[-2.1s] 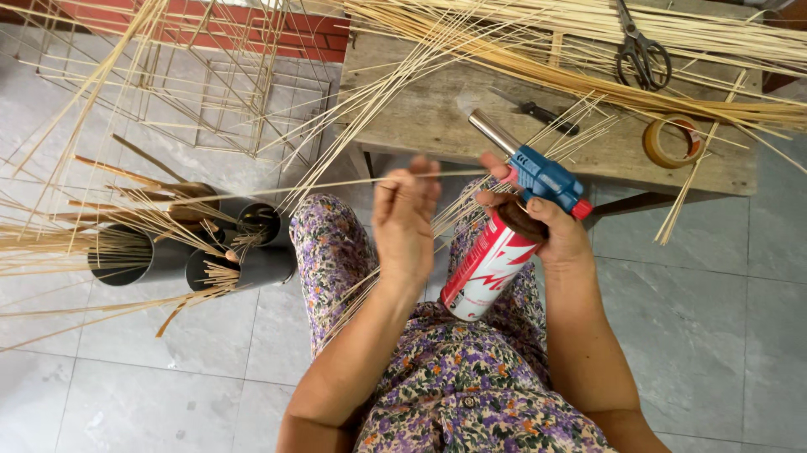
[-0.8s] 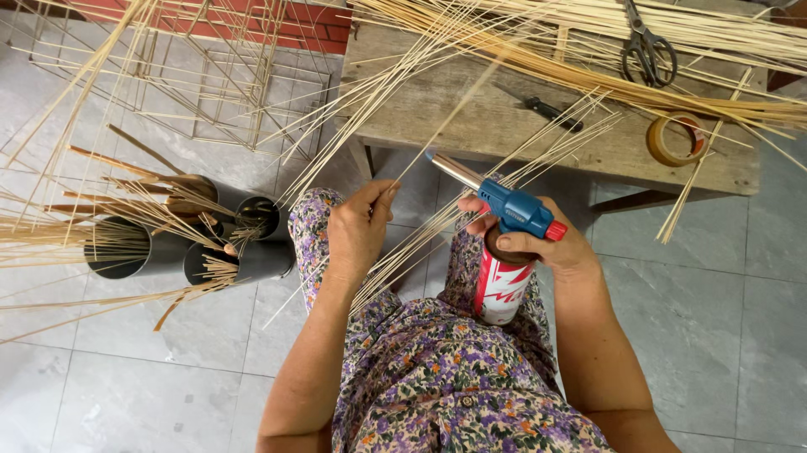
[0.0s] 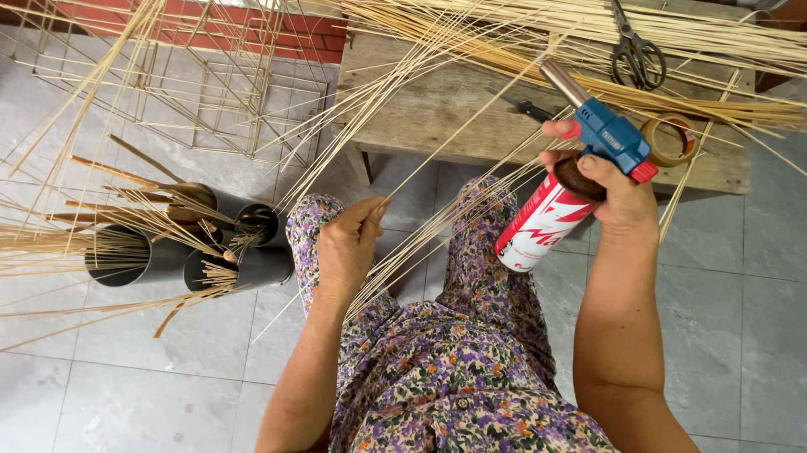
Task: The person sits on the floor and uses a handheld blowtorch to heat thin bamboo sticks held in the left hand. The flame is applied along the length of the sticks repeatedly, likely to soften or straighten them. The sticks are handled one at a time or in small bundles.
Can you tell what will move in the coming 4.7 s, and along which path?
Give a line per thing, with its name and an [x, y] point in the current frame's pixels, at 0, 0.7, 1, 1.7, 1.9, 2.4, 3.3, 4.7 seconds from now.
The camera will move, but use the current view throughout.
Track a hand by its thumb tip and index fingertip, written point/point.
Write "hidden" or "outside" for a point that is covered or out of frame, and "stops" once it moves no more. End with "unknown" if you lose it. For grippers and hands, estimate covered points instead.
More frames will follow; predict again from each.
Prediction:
blue blowtorch on red and white gas canister: [574, 180] [532, 220] [538, 211] [506, 242] [517, 221] [548, 186] [574, 153] [568, 225]
thin bamboo stick: [419, 169] [405, 172] [404, 172] [397, 176] [400, 177] [410, 178] [411, 178] hidden
left hand: [383, 208]/[383, 199] [375, 211]/[375, 202] [375, 213]/[374, 203] [376, 212]/[380, 200] [376, 214]/[380, 201] [379, 221]/[384, 208] [375, 223]/[381, 212] [440, 212]/[436, 210]
right hand: [583, 164]/[576, 118] [531, 215]/[512, 167] [539, 201]/[520, 159] [499, 242]/[475, 204] [510, 213]/[488, 175] [550, 166]/[537, 125] [587, 126]/[575, 102] [579, 205]/[568, 176]

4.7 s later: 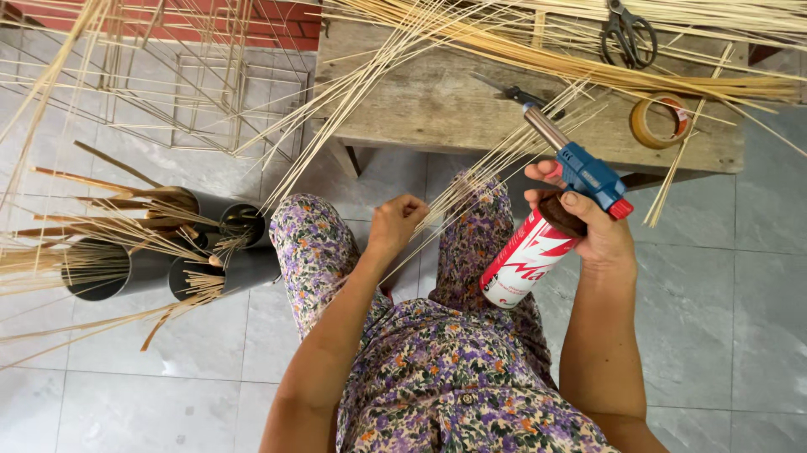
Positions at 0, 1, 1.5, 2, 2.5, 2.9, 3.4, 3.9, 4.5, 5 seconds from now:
blue blowtorch on red and white gas canister: [555, 220] [493, 230] [547, 182] [600, 135] [563, 187] [493, 249] [543, 189] [594, 131] [501, 250] [503, 215]
thin bamboo stick: [438, 204] [389, 164] [399, 164] [406, 171] [401, 171] [396, 163] [405, 161] [412, 174] [402, 167] [195, 118]
left hand: [426, 207]/[422, 205] [369, 192]/[364, 187] [365, 210]/[362, 205] [365, 224]/[361, 219] [363, 227]/[356, 219] [361, 214]/[360, 208] [361, 225]/[358, 220] [364, 235]/[361, 228] [366, 222]/[364, 213] [205, 129]/[195, 131]
right hand: [566, 199]/[554, 168] [482, 224]/[462, 186] [550, 164]/[535, 122] [612, 108]/[611, 67] [562, 173]/[546, 123] [482, 256]/[452, 207] [540, 179]/[517, 137] [602, 101]/[600, 64] [485, 257]/[456, 220] [516, 193]/[487, 155]

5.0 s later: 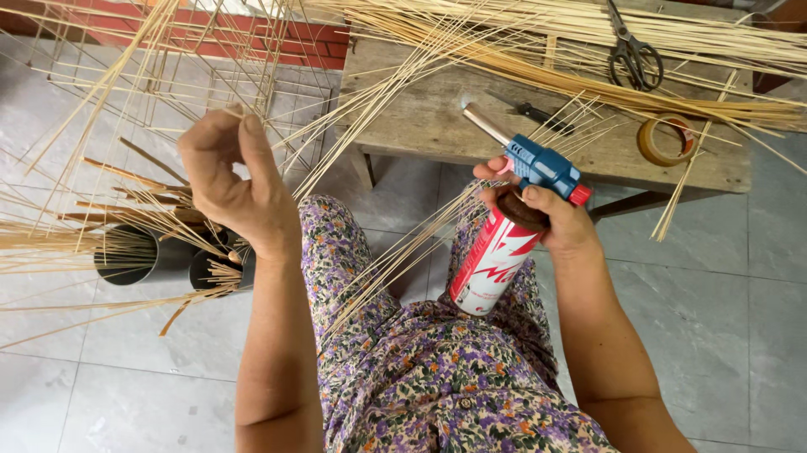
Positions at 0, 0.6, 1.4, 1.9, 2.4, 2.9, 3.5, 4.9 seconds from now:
blue blowtorch on red and white gas canister: [516, 216] [496, 214] [499, 255] [511, 228] [513, 226] [550, 182] [552, 183] [557, 169]
thin bamboo stick: [240, 111] [347, 228] [400, 172] [394, 177] [399, 178] [406, 178] [403, 183] [397, 188]
left hand: [247, 121]/[239, 122] [447, 210]/[444, 203] [378, 197]/[380, 190] [374, 203]/[375, 198] [375, 209]/[376, 202] [374, 217]/[374, 209] [373, 221]/[373, 213] [368, 221]/[373, 218]
right hand: [529, 194]/[502, 160] [506, 195]/[491, 150] [489, 256]/[466, 214] [506, 221]/[490, 176] [507, 217]/[490, 174] [551, 167]/[539, 118] [550, 173]/[534, 133] [559, 153]/[546, 116]

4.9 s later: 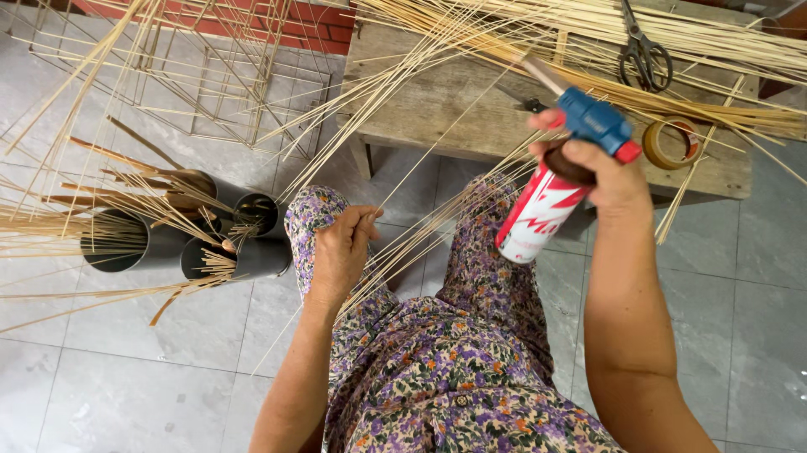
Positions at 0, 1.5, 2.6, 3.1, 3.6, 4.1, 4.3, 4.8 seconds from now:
blue blowtorch on red and white gas canister: [567, 167] [572, 224] [546, 237] [506, 243] [570, 182] [613, 128] [618, 121] [540, 207]
thin bamboo stick: hidden hidden [425, 145] [414, 153] [423, 162] [434, 164] [435, 166] [422, 158]
left hand: [372, 214]/[376, 211] [432, 145]/[432, 143] [380, 202]/[380, 191] [379, 206]/[377, 193] [381, 219]/[380, 205] [379, 227]/[380, 214] [380, 229]/[379, 215] [377, 214]/[378, 199]
right hand: [571, 150]/[559, 112] [576, 209]/[559, 177] [546, 228]/[526, 189] [498, 245]/[474, 207] [575, 164]/[562, 121] [626, 97]/[624, 67] [630, 89]/[626, 64] [531, 208]/[510, 169]

